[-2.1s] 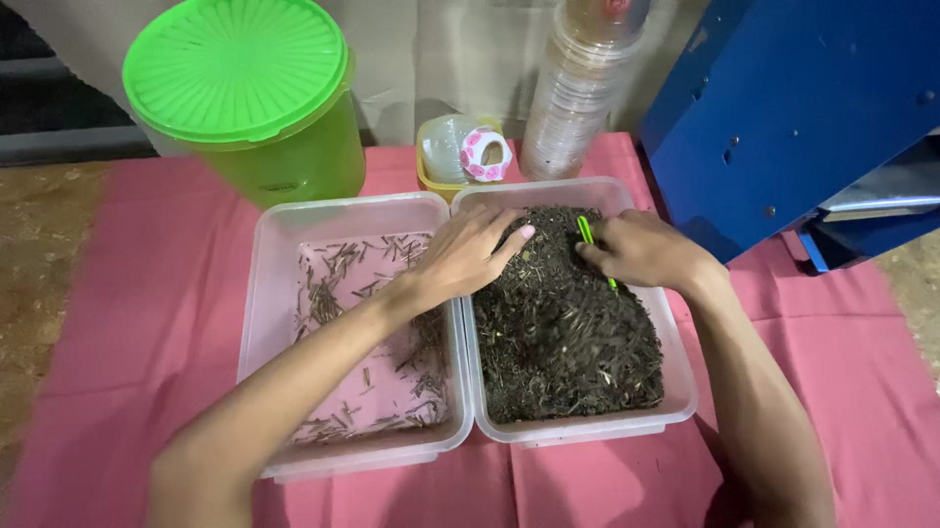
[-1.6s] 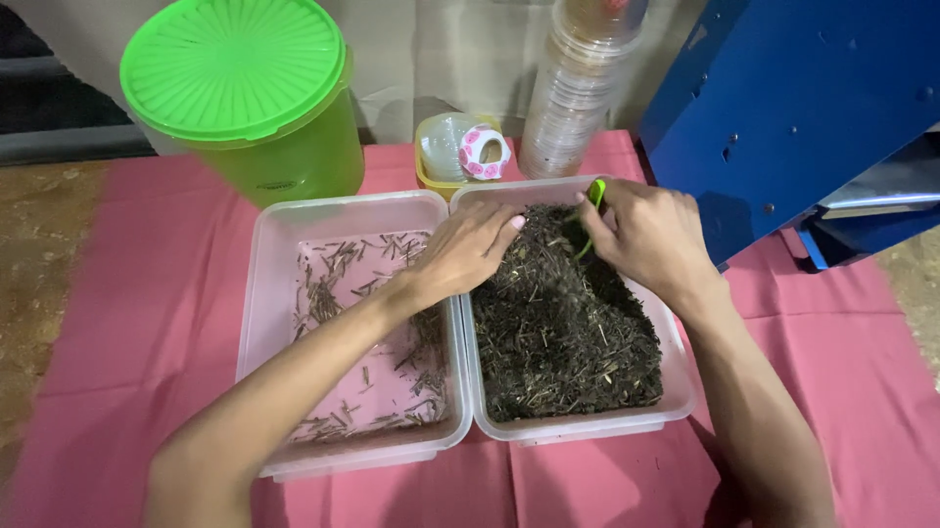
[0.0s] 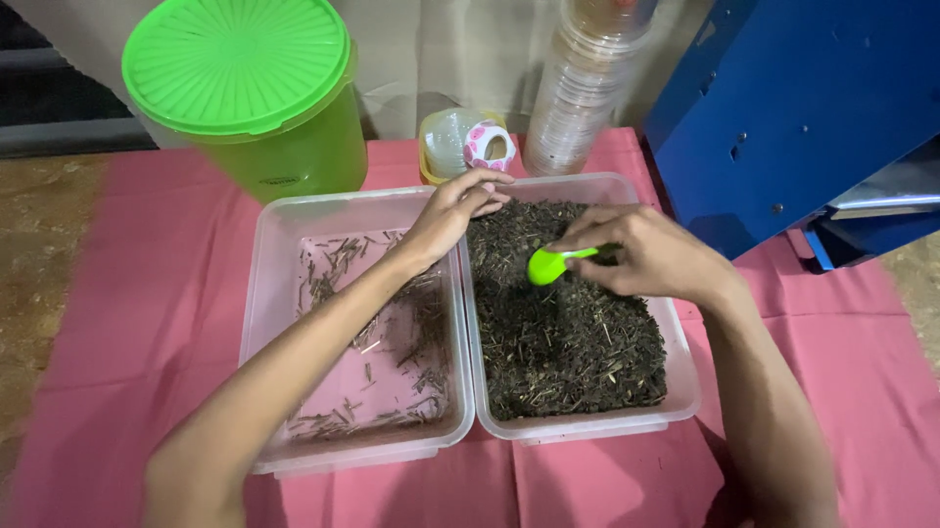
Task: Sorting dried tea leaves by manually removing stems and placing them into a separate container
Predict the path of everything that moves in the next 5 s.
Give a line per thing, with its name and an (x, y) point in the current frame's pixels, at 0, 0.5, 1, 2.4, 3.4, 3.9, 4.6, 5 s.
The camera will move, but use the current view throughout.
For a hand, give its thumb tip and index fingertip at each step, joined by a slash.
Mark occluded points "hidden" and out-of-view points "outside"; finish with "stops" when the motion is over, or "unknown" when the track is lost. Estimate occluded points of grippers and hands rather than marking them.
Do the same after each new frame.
green plastic spoon: (552, 264) (554, 199) (552, 204) (560, 353) (552, 302) (525, 358) (555, 275) (575, 228)
left hand: (491, 185)/(514, 175) (486, 185)/(510, 173) (501, 232)/(531, 194) (509, 227)/(517, 218) (509, 227)/(512, 222) (511, 227)/(516, 219) (518, 223)/(520, 206) (520, 224)/(520, 205)
right hand: (571, 269)/(551, 256) (574, 204)/(557, 186) (573, 207)/(555, 186) (576, 354)/(555, 351) (576, 304)/(548, 295) (544, 350)/(529, 349) (576, 275)/(568, 275) (591, 229)/(582, 217)

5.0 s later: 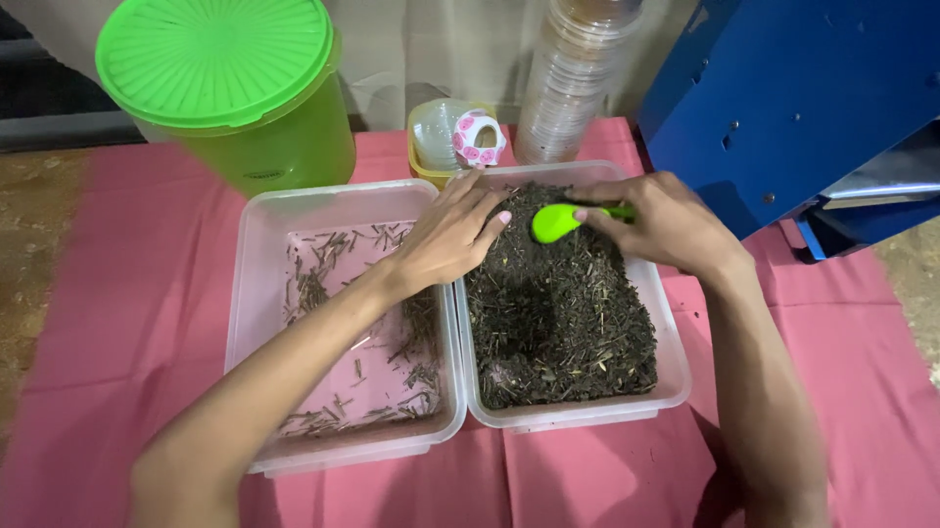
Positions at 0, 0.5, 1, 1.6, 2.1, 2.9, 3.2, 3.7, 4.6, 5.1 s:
green plastic spoon: (564, 220) (576, 187) (582, 183) (569, 237) (510, 225) (663, 291) (640, 334) (603, 313) (598, 181) (594, 186)
left hand: (509, 216)/(509, 197) (508, 217)/(510, 198) (509, 218)/(508, 197) (501, 200)/(504, 184) (485, 188)/(500, 174) (514, 223)/(525, 199) (511, 220)/(523, 207) (514, 218)/(521, 207) stops
right hand: (580, 221)/(571, 209) (602, 204)/(596, 179) (598, 199)/(587, 194) (582, 250)/(568, 241) (527, 248)/(515, 240) (662, 249)/(678, 258) (622, 303)/(643, 312) (576, 294)/(604, 293) (619, 185)/(610, 174) (593, 192)/(591, 192)

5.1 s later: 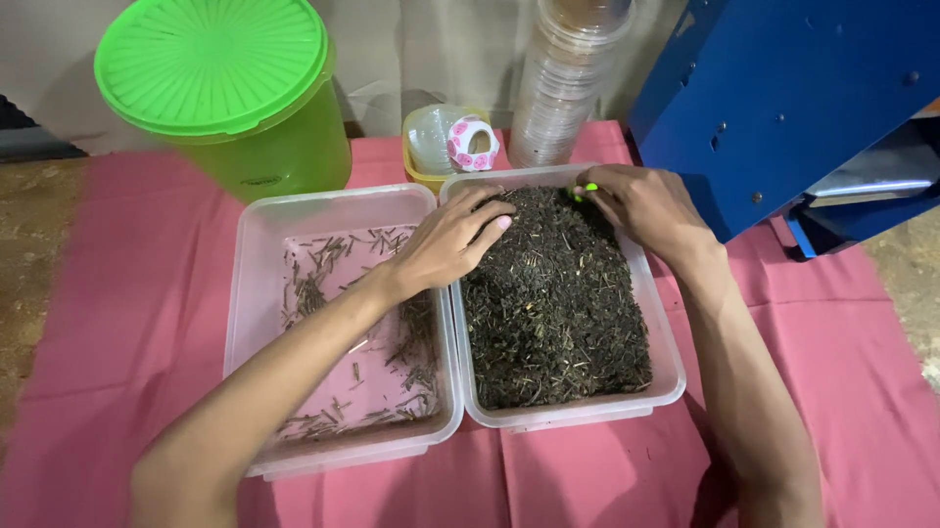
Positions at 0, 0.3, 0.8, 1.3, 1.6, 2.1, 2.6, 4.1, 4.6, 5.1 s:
green plastic spoon: (586, 188) (588, 189) (586, 212) (596, 238) (582, 218) (576, 183) (589, 192) (558, 209) stops
left hand: (502, 221)/(513, 216) (504, 222)/(512, 217) (504, 220)/(512, 219) (504, 223)/(511, 220) (501, 219)/(512, 214) (494, 221)/(509, 211) (503, 222)/(517, 209) (509, 236)/(515, 232) (509, 232)/(514, 227) (488, 213)/(483, 209)
right hand: (585, 193)/(583, 194) (588, 201)/(590, 201) (580, 223)/(594, 222) (586, 213)/(598, 217) (584, 185)/(606, 206) (584, 175)/(586, 175) (607, 162)/(624, 177) (586, 171)/(577, 185) (581, 172)/(577, 182) (586, 167)/(582, 174)

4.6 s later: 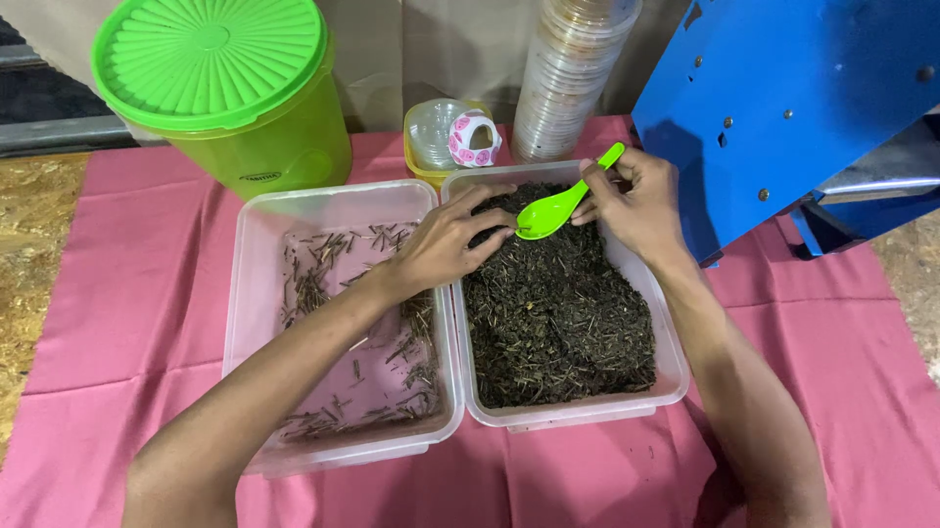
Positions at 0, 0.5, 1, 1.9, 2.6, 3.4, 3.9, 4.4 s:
green plastic spoon: (557, 208) (560, 206) (558, 194) (377, 231) (487, 179) (555, 184) (565, 182) (564, 183)
small tea stem: (526, 229) (529, 227) (523, 215) (358, 258) hidden hidden hidden hidden
left hand: (511, 229)/(516, 225) (490, 210)/(485, 206) (490, 209)/(473, 229) (368, 199)/(366, 229) (389, 195)/(392, 213) (520, 235)/(523, 223) (521, 222)/(528, 198) (499, 209)/(517, 199)
right hand: (585, 169)/(580, 179) (590, 163)/(586, 170) (588, 147)/(587, 158) (389, 200)/(391, 202) (509, 153)/(505, 154) (540, 188)/(536, 184) (551, 183)/(564, 192) (587, 161)/(579, 171)

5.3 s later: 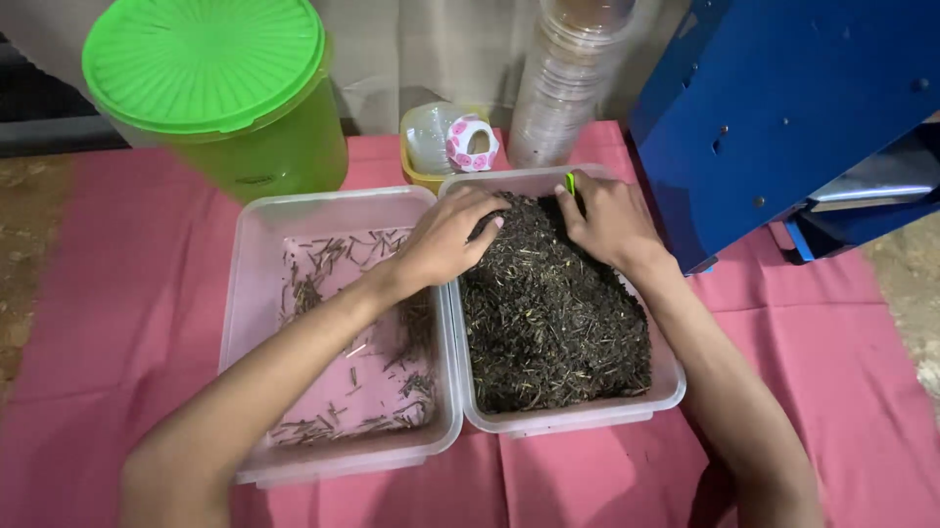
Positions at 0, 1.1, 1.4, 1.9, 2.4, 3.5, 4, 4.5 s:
green plastic spoon: (570, 185) (578, 203) (597, 209) (580, 235) (602, 213) (574, 195) (546, 211) (568, 203)
left hand: (499, 223)/(508, 211) (496, 215)/(505, 212) (501, 219)/(507, 207) (504, 233)/(513, 230) (503, 245)/(506, 245) (497, 223)/(508, 216) (495, 215)/(510, 205) (494, 212)/(511, 203)
right hand: (563, 193)/(573, 199) (583, 184)/(576, 195) (606, 195)/(608, 191) (607, 200)/(590, 174) (623, 178)/(615, 164) (593, 169)/(585, 164) (558, 204)/(548, 196) (587, 192)/(577, 181)

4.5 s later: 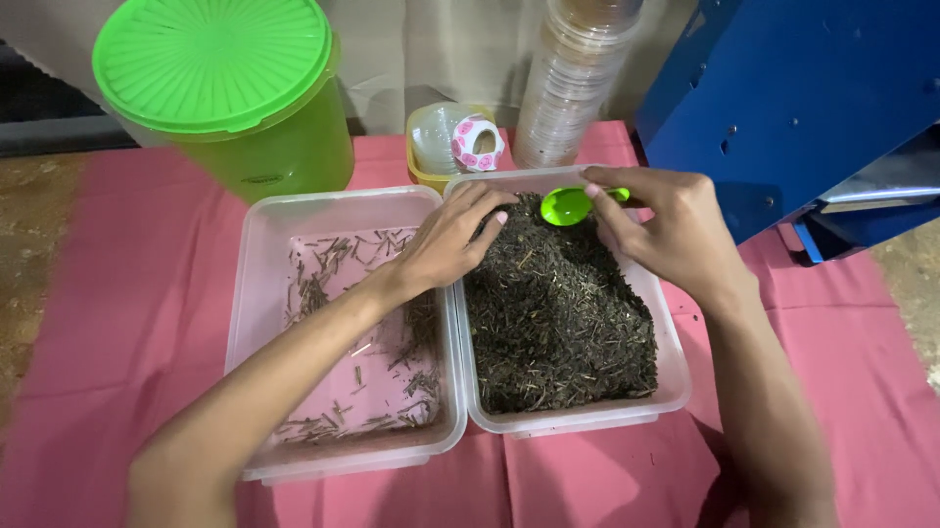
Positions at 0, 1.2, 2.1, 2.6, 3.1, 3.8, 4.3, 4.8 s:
green plastic spoon: (573, 204) (555, 226) (564, 232) (568, 238) (569, 236) (577, 222) (571, 233) (557, 239)
left hand: (499, 212)/(516, 203) (501, 233)/(506, 261) (502, 231)/(506, 265) (497, 231)/(499, 265) (515, 253)/(528, 222) (517, 275)/(531, 236) (522, 270)/(532, 233) (525, 264)/(533, 220)
right hand: (593, 192)/(582, 181) (578, 214)/(564, 203) (580, 210)/(571, 196) (587, 205)/(579, 190) (600, 189)/(584, 181) (597, 195)/(582, 182) (590, 207)/(578, 195) (584, 202)/(572, 195)

